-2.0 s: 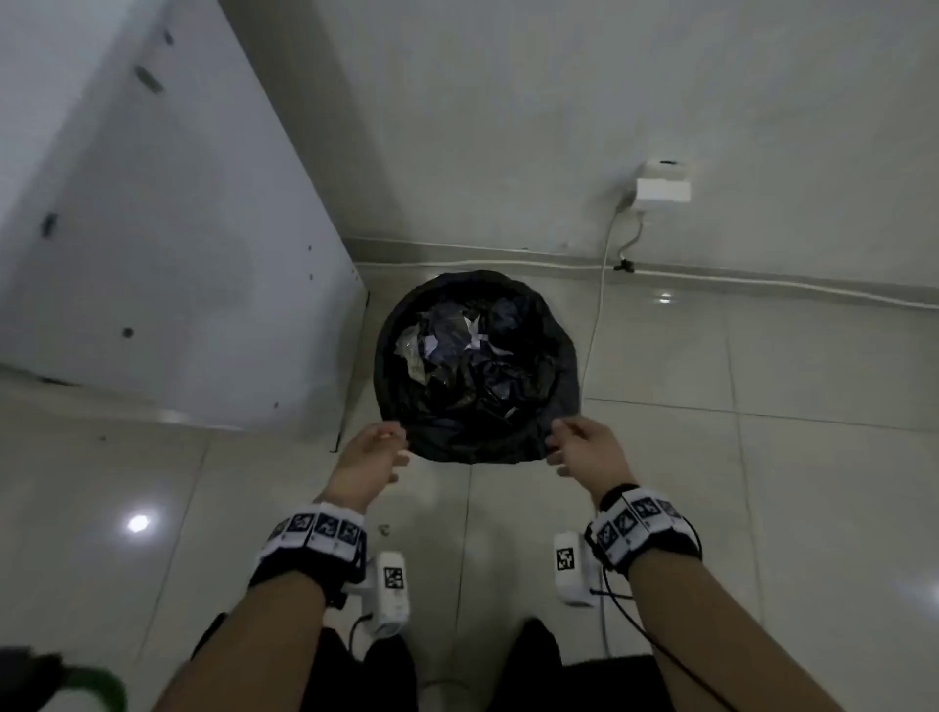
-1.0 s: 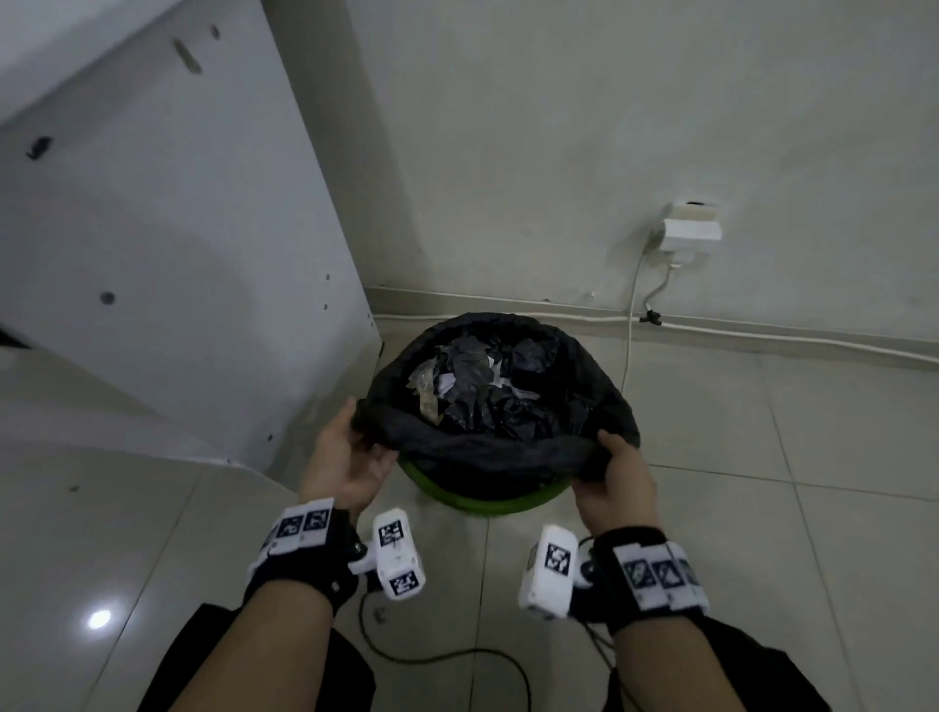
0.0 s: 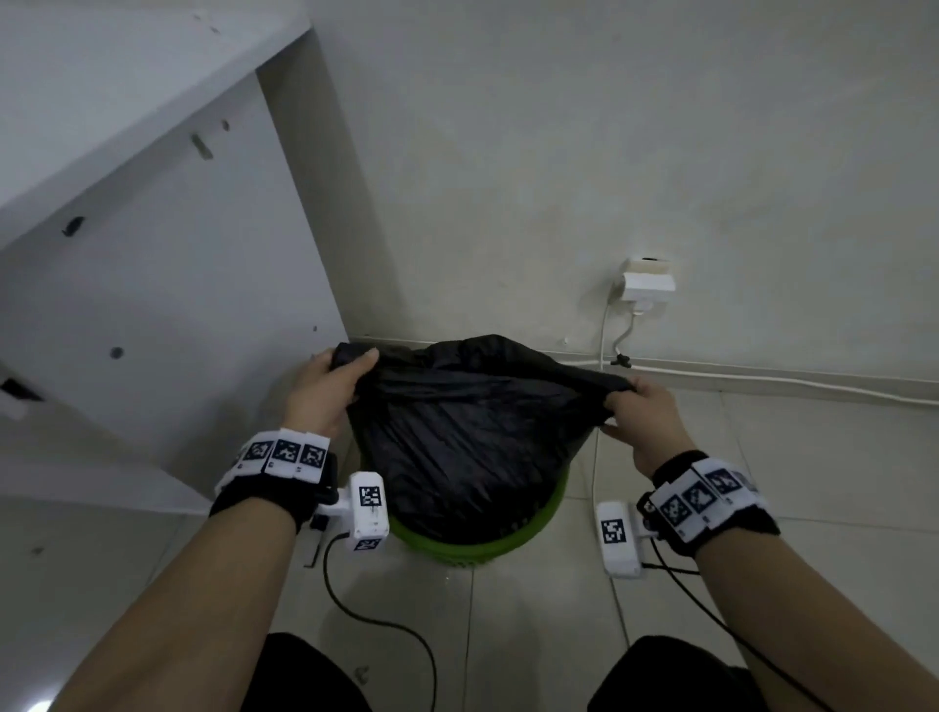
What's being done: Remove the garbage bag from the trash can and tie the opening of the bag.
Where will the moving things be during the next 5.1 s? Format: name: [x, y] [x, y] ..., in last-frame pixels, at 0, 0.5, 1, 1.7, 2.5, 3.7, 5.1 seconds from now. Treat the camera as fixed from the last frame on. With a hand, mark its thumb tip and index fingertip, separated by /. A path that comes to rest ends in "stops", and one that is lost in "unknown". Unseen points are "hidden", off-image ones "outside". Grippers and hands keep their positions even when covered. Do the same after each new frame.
black garbage bag with red drawstrings: [469, 430] [472, 442] [469, 450] [466, 440] [459, 429] [467, 425] [462, 415]
left hand: [375, 352]/[373, 351] [392, 355]/[392, 363] [419, 376]/[395, 413] [372, 382]/[366, 385] [357, 273]/[355, 256] [320, 288]/[303, 294] [342, 327]/[284, 353]
right hand: [608, 400]/[602, 392] [561, 415]/[566, 436] [554, 415]/[558, 440] [612, 402]/[611, 388] [578, 325]/[588, 287] [646, 337]/[648, 323] outside

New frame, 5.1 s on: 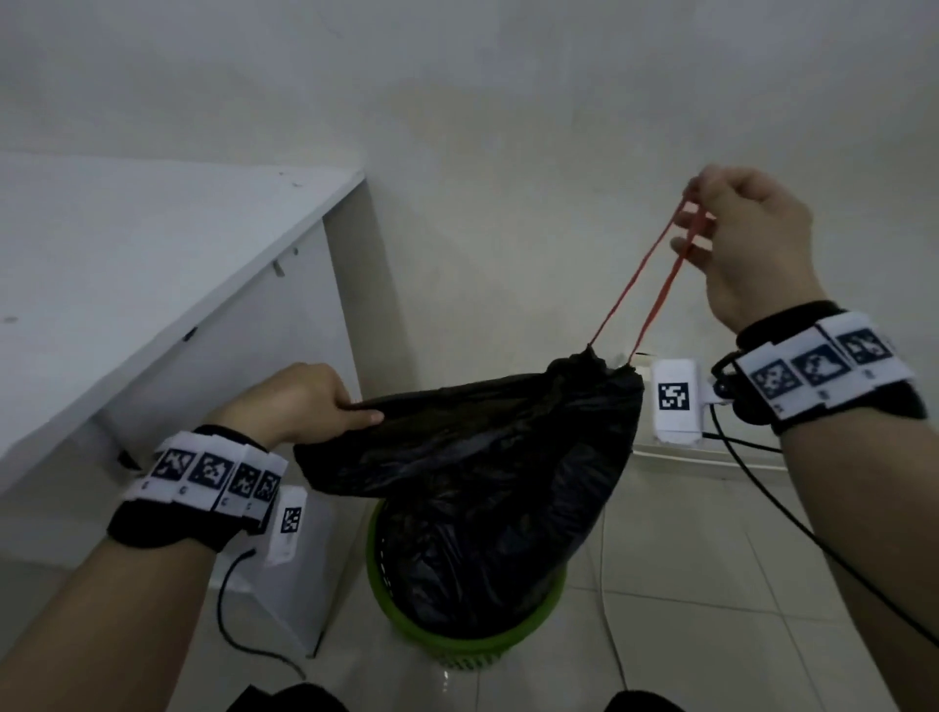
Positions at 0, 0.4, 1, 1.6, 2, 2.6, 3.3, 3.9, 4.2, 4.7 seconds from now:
black garbage bag with red drawstrings: [484, 492] [493, 502] [493, 479] [496, 458] [511, 461] [508, 448] [502, 480] [496, 498] [496, 512] [491, 492]
left hand: [383, 414]/[336, 435] [404, 235]/[410, 264] [367, 123]/[389, 130] [332, 209]/[287, 187] [518, 464]/[488, 419] [445, 346]/[465, 336] [543, 242]/[527, 294] [485, 352]/[489, 368] [537, 404]/[539, 420] [503, 352]/[518, 360]
right hand: [709, 172]/[696, 186] [635, 188]/[626, 202] [650, 133]/[642, 160] [666, 199]/[670, 198] [515, 451]/[523, 417] [536, 350]/[532, 351] [514, 296]/[533, 337] [576, 347]/[562, 347] [541, 353]/[532, 360] [530, 355]/[512, 366]

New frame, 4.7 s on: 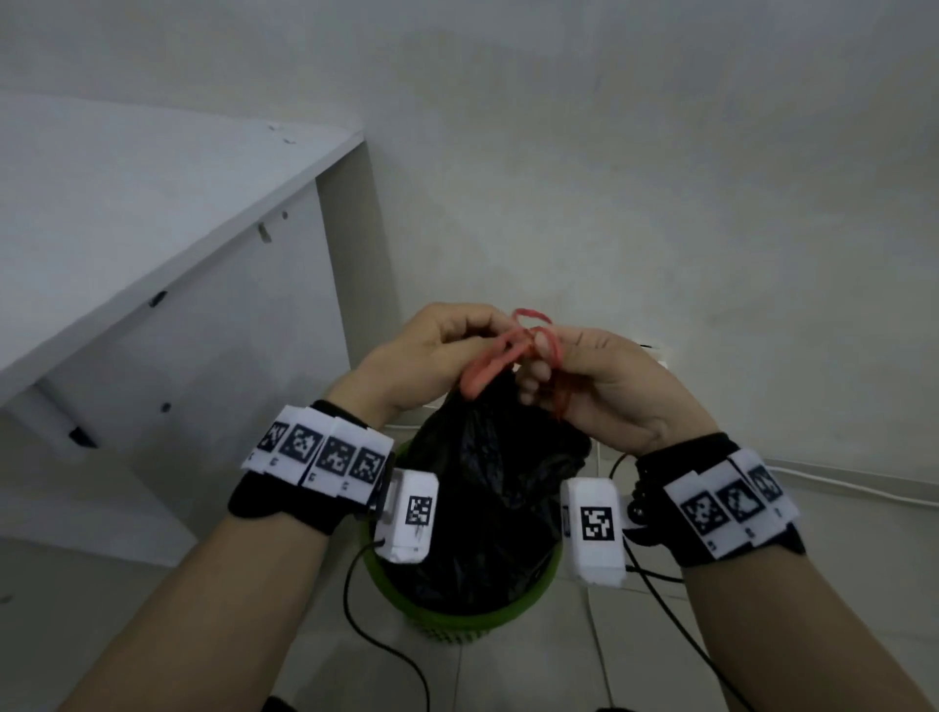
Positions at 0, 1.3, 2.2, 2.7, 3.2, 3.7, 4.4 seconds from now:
black garbage bag with red drawstrings: [484, 492] [485, 496] [467, 507] [469, 513] [466, 521] [462, 529] [465, 537]
left hand: [505, 337]/[521, 348] [449, 394]/[437, 321] [486, 418]/[487, 405] [490, 438]/[487, 415] [457, 444]/[475, 427] [463, 460]/[480, 449] [449, 477]/[463, 468]
right hand: [535, 342]/[514, 353] [608, 403]/[600, 362] [517, 426]/[510, 422] [503, 430]/[510, 429] [489, 456]/[485, 449] [479, 466]/[478, 417] [482, 479]/[488, 441]

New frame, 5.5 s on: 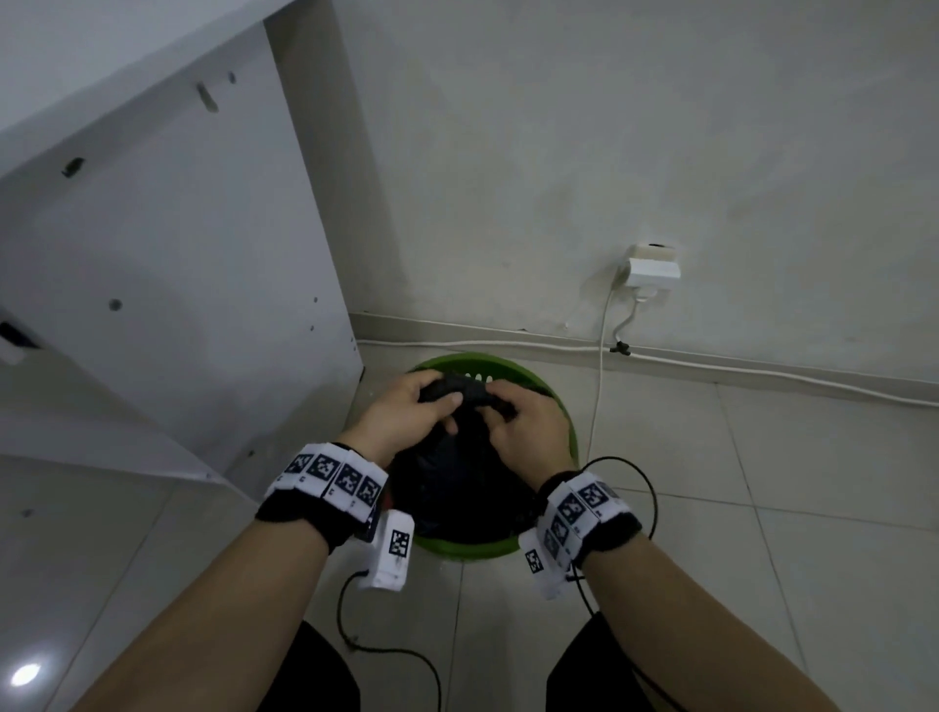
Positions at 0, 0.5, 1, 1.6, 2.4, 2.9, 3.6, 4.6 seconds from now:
black garbage bag with red drawstrings: [462, 467] [463, 471] [468, 481] [469, 483] [449, 483] [456, 495] stops
left hand: [458, 393]/[463, 393] [454, 400]/[428, 359] [448, 431]/[452, 428] [444, 441]/[442, 423] [408, 425]/[374, 436] [448, 439]/[477, 442] [432, 400]/[479, 432] [469, 445]/[474, 449]
right hand: [483, 408]/[481, 386] [489, 417]/[489, 415] [470, 431]/[480, 415] [482, 426]/[500, 398] [493, 465]/[491, 453] [480, 471]/[480, 461] [506, 462]/[482, 438] [497, 444]/[490, 446]

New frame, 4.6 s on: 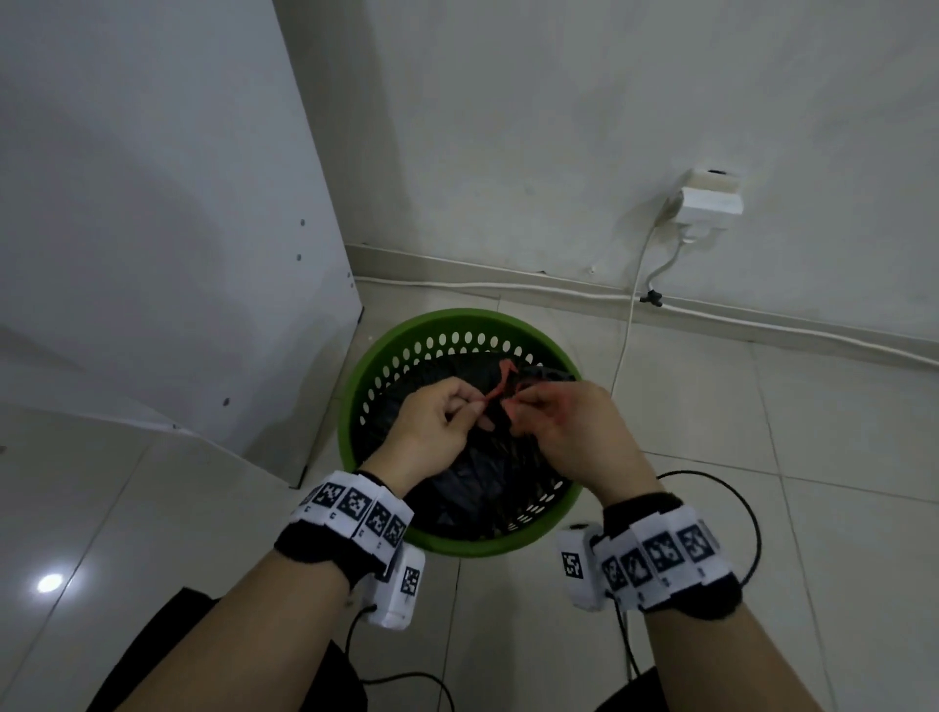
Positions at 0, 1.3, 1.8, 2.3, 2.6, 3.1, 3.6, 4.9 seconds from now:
left hand: [479, 403]/[484, 407] [449, 405]/[460, 419] [433, 375]/[423, 411] [352, 396]/[340, 424] [444, 419]/[429, 398] [409, 394]/[395, 423] [408, 361]/[430, 377] [458, 396]/[453, 375]
right hand: [513, 404]/[505, 407] [460, 426]/[459, 451] [492, 388]/[481, 388] [566, 388]/[556, 381] [530, 389]/[510, 368] [507, 390]/[508, 401] [511, 368]/[498, 379] [483, 386]/[493, 375]

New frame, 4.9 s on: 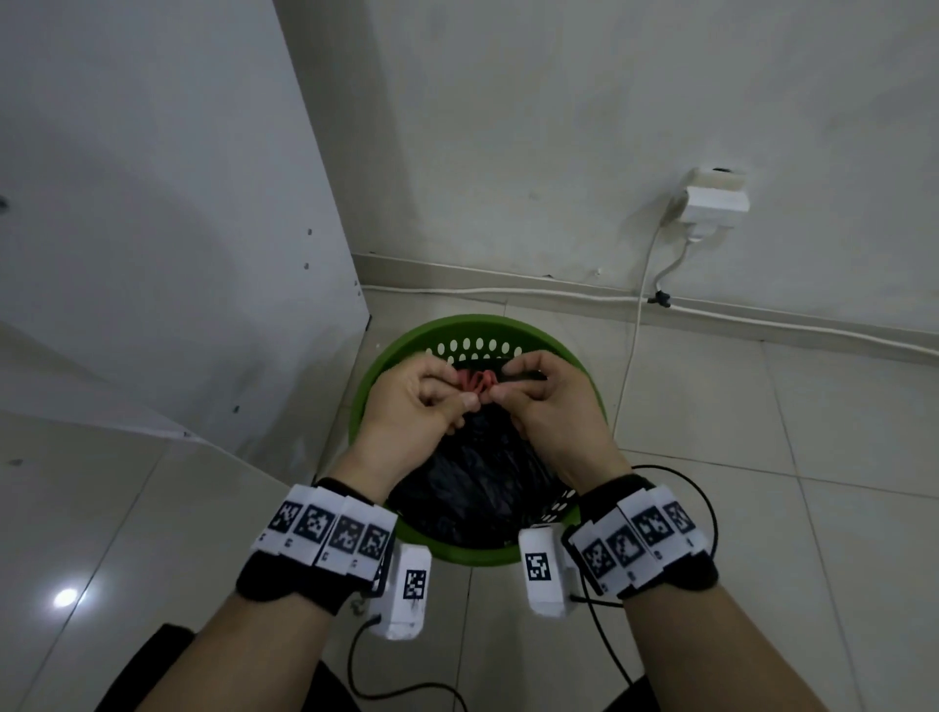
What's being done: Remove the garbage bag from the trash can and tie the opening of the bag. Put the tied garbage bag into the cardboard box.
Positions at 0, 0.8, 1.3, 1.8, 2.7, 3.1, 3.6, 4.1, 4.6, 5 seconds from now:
black garbage bag with red drawstrings: [475, 462] [479, 468] [478, 471] [478, 462] [466, 470] [470, 447] [537, 333] hidden hidden hidden
left hand: [469, 401]/[463, 380] [468, 412]/[471, 385] [470, 411]/[481, 411] [432, 429]/[429, 443] [375, 390]/[382, 385] [378, 425]/[387, 445] [355, 408]/[364, 433] outside unknown
right hand: [494, 390]/[503, 379] [486, 389]/[478, 394] [485, 409]/[476, 427] [515, 399]/[510, 400] [459, 406]/[464, 393] [498, 350]/[500, 349] [612, 67]/[629, 118] unknown

